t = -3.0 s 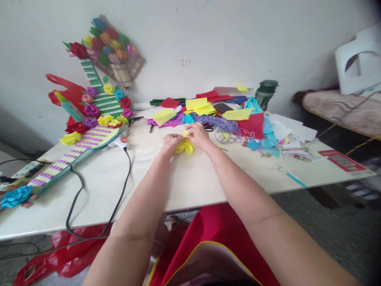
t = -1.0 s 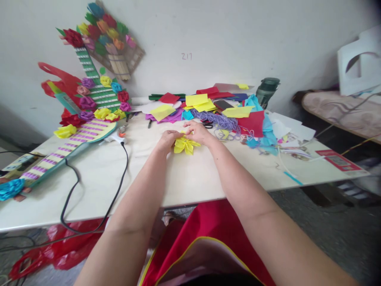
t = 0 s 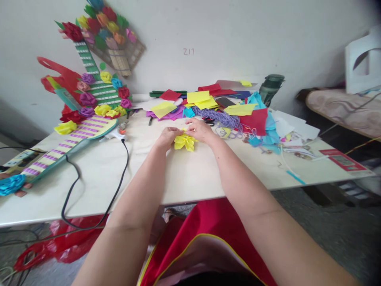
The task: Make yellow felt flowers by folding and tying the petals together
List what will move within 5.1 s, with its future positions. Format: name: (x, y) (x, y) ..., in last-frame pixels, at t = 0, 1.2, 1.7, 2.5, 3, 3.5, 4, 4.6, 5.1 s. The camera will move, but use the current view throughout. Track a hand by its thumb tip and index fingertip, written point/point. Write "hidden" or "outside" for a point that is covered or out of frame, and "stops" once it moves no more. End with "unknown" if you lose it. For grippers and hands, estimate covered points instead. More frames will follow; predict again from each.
left hand: (186, 133)/(182, 134) (185, 129)/(181, 131) (180, 124)/(180, 129) (180, 132)/(178, 131) (179, 132)/(178, 130) (184, 133)/(180, 130) (183, 137)/(181, 135) (177, 127)/(179, 129) (180, 132)/(179, 132)

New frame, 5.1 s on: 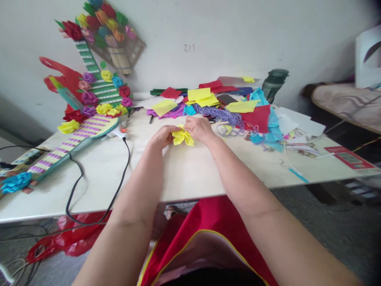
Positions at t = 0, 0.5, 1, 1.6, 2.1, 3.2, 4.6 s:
thin wooden stick: hidden hidden (188, 129) (219, 122) (218, 122) (219, 122) (192, 128)

